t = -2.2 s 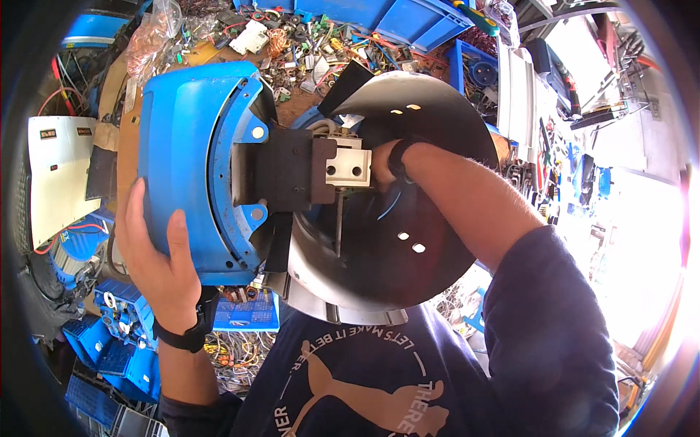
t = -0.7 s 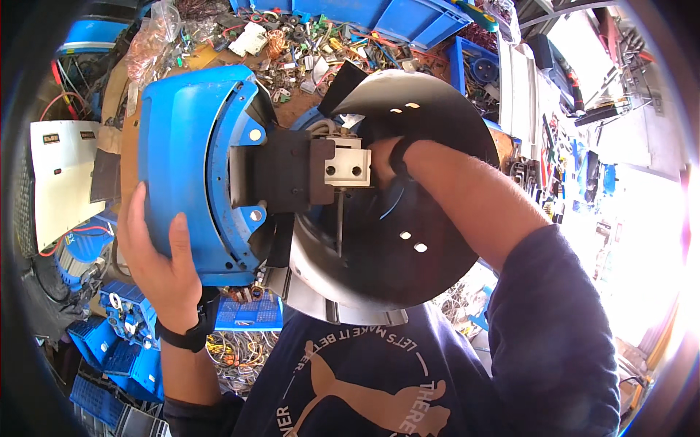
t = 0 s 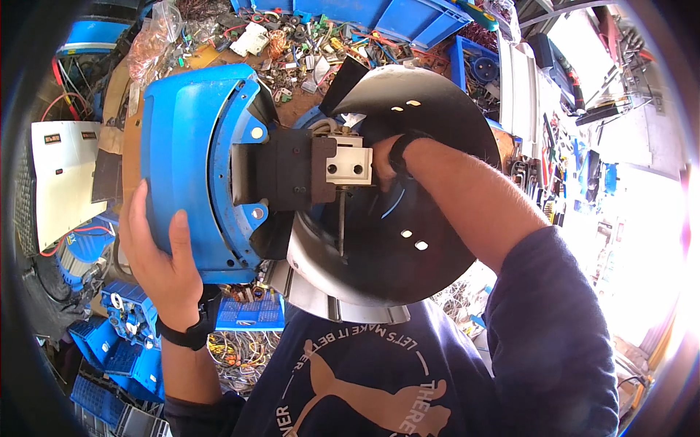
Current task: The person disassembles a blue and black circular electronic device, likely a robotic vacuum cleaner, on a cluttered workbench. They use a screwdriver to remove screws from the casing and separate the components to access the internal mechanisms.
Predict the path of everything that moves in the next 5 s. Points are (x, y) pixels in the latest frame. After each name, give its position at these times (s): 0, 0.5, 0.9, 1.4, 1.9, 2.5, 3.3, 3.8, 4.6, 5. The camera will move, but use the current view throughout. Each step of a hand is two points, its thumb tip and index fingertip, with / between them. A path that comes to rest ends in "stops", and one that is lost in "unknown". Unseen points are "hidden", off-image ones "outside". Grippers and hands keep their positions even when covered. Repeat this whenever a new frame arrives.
blue and black cylindrical device housing: (326, 183) (326, 182) (328, 181) (330, 176) (333, 170) (319, 177) (312, 169) (324, 174) (342, 186) (335, 182)
right hand: (385, 192)/(373, 176) (382, 190)/(369, 175) (383, 192)/(372, 177) (385, 189)/(373, 170) (387, 181)/(378, 167) (384, 179)/(375, 163) (415, 193)/(411, 187) (426, 216)/(421, 206) (408, 171)/(401, 162) (396, 182)/(391, 170)

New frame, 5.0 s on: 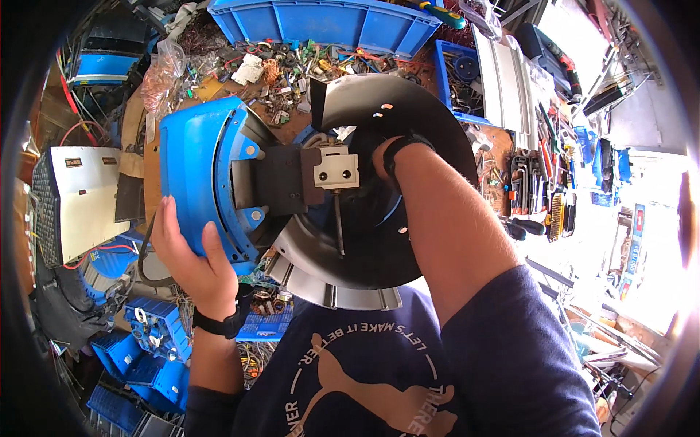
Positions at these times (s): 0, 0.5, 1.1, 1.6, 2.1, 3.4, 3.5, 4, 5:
right hand: (394, 187)/(390, 177) (381, 192)/(377, 178) stops

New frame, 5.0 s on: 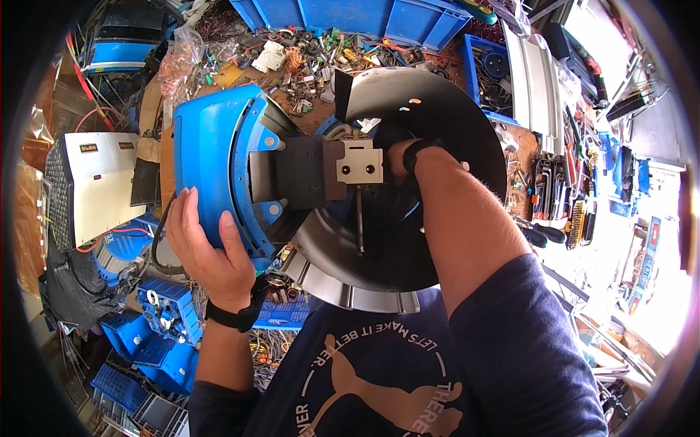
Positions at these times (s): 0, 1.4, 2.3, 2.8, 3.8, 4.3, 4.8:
right hand: (400, 185)/(398, 169) (382, 145)/(387, 143) (360, 140)/(364, 135) (370, 138)/(375, 137) (375, 139)/(377, 136) (375, 142)/(380, 144) (379, 142)/(378, 148)

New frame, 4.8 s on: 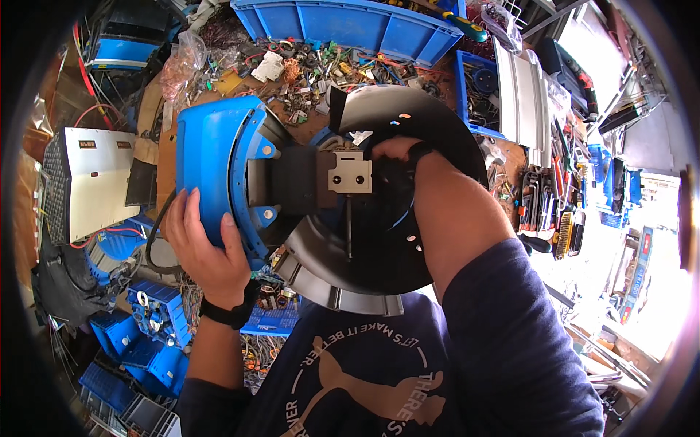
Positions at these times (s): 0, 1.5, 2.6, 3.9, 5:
right hand: (370, 153)/(369, 159) (365, 150)/(367, 152) (367, 152)/(364, 150) (386, 157)/(384, 150) (395, 123)/(398, 128)

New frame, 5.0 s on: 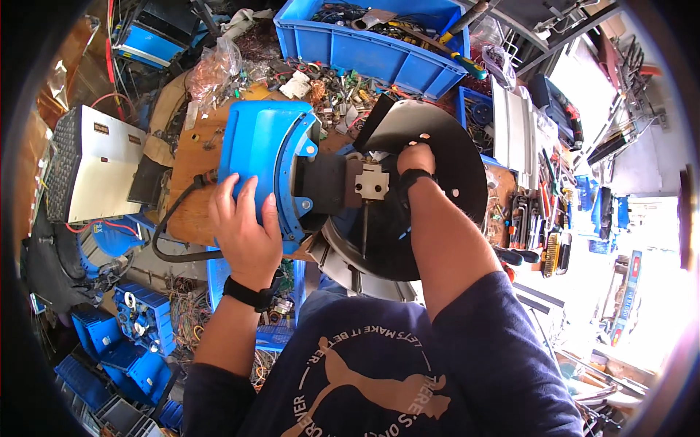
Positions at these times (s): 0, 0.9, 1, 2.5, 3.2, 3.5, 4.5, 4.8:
blue and black cylindrical device housing: (352, 194) (365, 192) (365, 192) (366, 197) (378, 209) (378, 212) (362, 198) (362, 198)
dark green handled screwdriver: hidden (423, 163) (426, 165) (472, 240) (454, 270) (453, 272) hidden hidden
left hand: (267, 196)/(252, 179) (298, 230)/(295, 204) (309, 237)/(309, 209) (393, 129)/(387, 120) (390, 185)/(382, 189) (384, 189)/(377, 192) (403, 119)/(394, 116) (411, 115)/(404, 116)
right hand: (402, 149)/(404, 154) (434, 170)/(436, 173) (444, 173)/(446, 175) (487, 277)/(493, 247) (473, 293)/(473, 269) (475, 297)/(475, 274) (429, 179)/(429, 179) (405, 187)/(406, 186)

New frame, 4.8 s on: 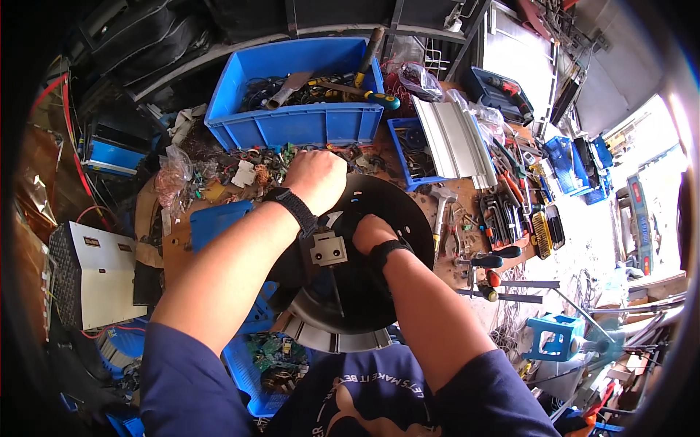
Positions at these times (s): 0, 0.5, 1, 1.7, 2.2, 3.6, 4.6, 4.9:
right hand: (361, 235)/(364, 234) (367, 249)/(369, 248) (362, 253)/(363, 253) (359, 249)/(361, 249) (360, 253)/(361, 253) (350, 273)/(357, 264) (357, 282)/(361, 269) (352, 281)/(357, 269)

